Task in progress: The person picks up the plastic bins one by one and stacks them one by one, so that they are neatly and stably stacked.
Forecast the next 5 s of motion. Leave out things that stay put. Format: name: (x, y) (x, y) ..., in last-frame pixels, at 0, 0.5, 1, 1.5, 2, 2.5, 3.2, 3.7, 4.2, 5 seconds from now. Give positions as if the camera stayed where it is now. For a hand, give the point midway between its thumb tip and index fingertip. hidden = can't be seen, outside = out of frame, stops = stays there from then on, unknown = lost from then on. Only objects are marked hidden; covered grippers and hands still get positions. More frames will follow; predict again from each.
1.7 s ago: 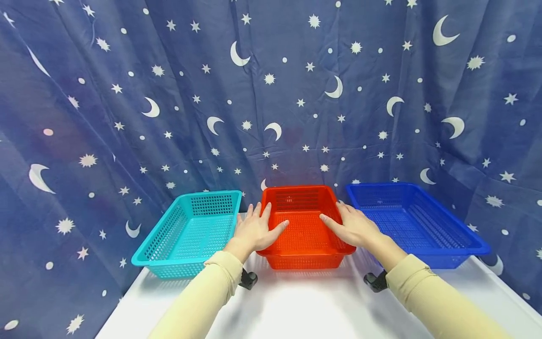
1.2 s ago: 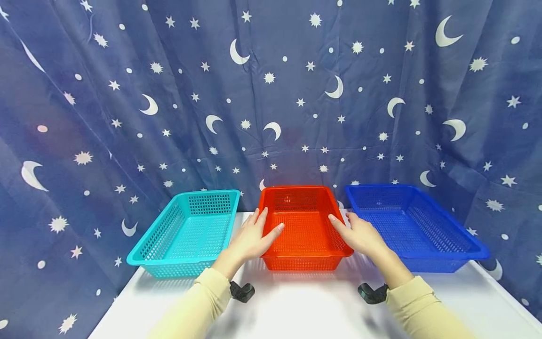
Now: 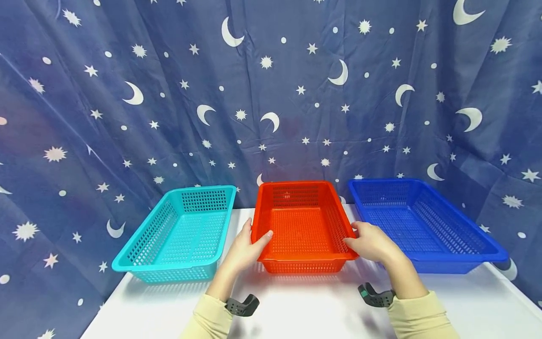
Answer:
red plastic basket: (301, 225) (300, 225) (300, 225) (300, 220) (300, 214) (299, 211) (295, 208) (293, 205) (291, 205) (289, 202)
left hand: (261, 224) (258, 236) (259, 239) (261, 233) (259, 227) (257, 224) (253, 221) (249, 216) (247, 215) (243, 213)
right hand: (346, 235) (347, 240) (347, 236) (345, 228) (345, 222) (345, 220) (342, 217) (339, 214) (338, 213) (336, 210)

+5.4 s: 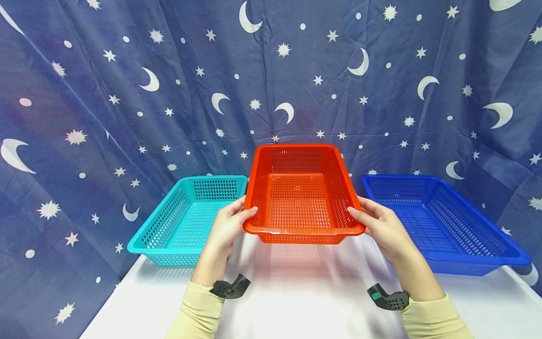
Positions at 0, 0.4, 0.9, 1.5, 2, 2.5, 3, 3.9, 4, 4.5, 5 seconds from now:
red plastic basket: (300, 193) (299, 192) (297, 190) (294, 188) (285, 184) (276, 181) (260, 179) (232, 178) (228, 178) (214, 178) (211, 179)
left hand: (253, 202) (252, 201) (250, 199) (244, 196) (236, 193) (225, 190) (208, 188) (172, 188) (168, 188) (150, 187) (146, 188)
right hand: (348, 204) (348, 203) (347, 202) (343, 200) (335, 196) (325, 194) (307, 190) (277, 188) (273, 187) (261, 185) (257, 184)

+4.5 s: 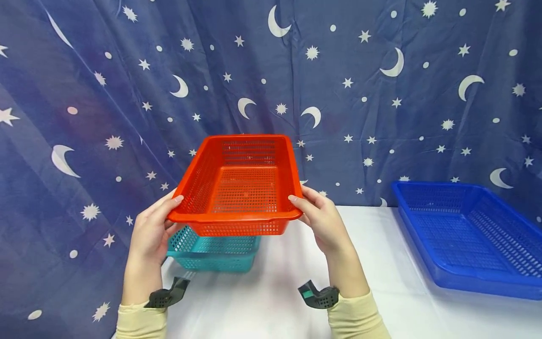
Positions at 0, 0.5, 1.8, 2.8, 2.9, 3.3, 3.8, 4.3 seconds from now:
red plastic basket: (242, 185) (239, 185) (231, 186) (226, 189) (226, 189) (226, 189) stops
left hand: (181, 192) (177, 193) (165, 194) (158, 195) stops
right hand: (290, 192) (285, 191) (276, 192) (269, 196) (269, 196) (267, 196) (267, 198) (264, 199)

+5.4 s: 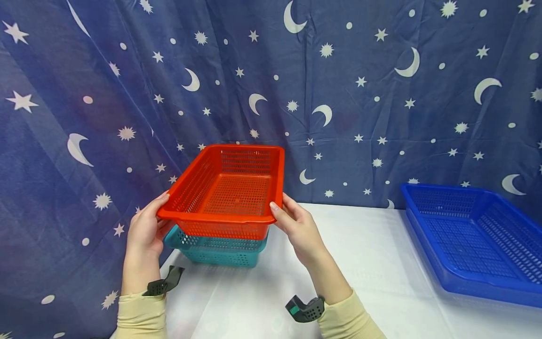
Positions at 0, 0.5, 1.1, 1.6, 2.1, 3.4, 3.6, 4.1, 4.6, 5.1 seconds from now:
red plastic basket: (233, 191) (233, 192) (232, 193) (232, 194) (232, 195) (231, 199) (230, 199) (231, 200) stops

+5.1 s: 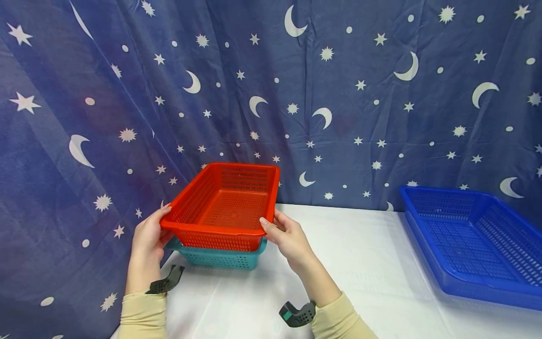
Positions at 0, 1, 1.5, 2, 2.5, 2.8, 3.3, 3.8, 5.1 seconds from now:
red plastic basket: (230, 206) (231, 210) (230, 210) (231, 212) (231, 217) stops
left hand: (168, 204) (171, 210) (170, 214) (172, 219) (175, 226) (175, 226) (172, 218) (200, 199) (391, 220)
right hand: (262, 213) (260, 218) (259, 220) (258, 224) (260, 230) (260, 230) (266, 228) (307, 207) outside

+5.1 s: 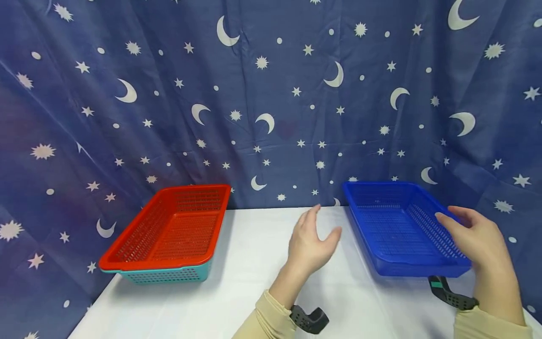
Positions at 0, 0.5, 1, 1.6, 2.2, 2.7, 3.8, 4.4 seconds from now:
blue plastic basket: (405, 228) (397, 227) (390, 225) (378, 225) (361, 211) (353, 198) (337, 194) (330, 192)
left hand: (325, 215) (332, 228) (345, 236) (337, 237) (319, 218) (309, 211) (289, 202) (280, 201)

